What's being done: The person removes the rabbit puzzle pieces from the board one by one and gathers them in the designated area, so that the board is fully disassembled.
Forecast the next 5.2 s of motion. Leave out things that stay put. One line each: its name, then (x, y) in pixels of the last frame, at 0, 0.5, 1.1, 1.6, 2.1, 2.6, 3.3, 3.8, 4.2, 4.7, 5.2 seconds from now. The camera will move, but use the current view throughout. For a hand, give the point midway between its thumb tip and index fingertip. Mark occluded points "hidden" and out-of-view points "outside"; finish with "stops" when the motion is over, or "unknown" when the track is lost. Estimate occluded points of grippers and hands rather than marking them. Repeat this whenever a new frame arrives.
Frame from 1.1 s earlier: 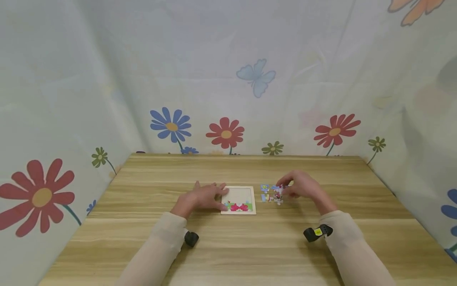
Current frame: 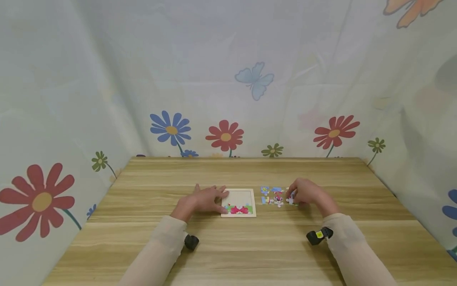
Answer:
green, blue and pink corner puzzle piece: (228, 209) (228, 209) (228, 209) (228, 209) (228, 209) (227, 209) (227, 207) (229, 205) (238, 202) (262, 199) (270, 206)
right hand: (285, 199) (283, 199) (280, 193) (242, 199) (225, 206) (225, 206) (226, 202) (228, 201) (234, 195) (256, 192) (264, 199)

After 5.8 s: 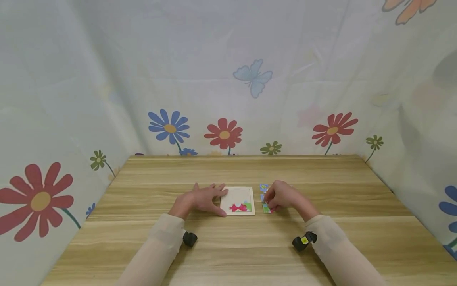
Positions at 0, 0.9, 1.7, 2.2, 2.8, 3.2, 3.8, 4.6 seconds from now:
right hand: (262, 203) (262, 199) (263, 206) (260, 205) (248, 199) (232, 203) stops

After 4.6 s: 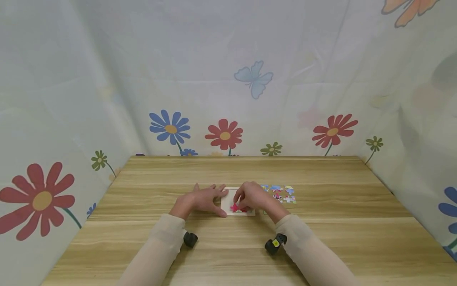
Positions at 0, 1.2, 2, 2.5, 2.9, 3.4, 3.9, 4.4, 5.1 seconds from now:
red-pink edge puzzle piece: (236, 207) (268, 197) (278, 209) stops
right hand: (232, 203) (263, 193) (272, 205) (270, 204) (271, 205) (272, 207) (271, 207) (266, 198) (237, 204)

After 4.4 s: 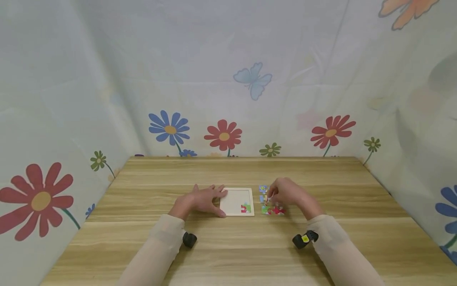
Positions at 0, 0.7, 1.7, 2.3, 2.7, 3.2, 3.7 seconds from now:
green and red corner puzzle piece: (246, 208) (245, 208) (245, 207) (248, 203) (278, 199) (289, 208) (291, 209)
right hand: (265, 198) (236, 205) (236, 206) (239, 202) (268, 201) (281, 207) (282, 208)

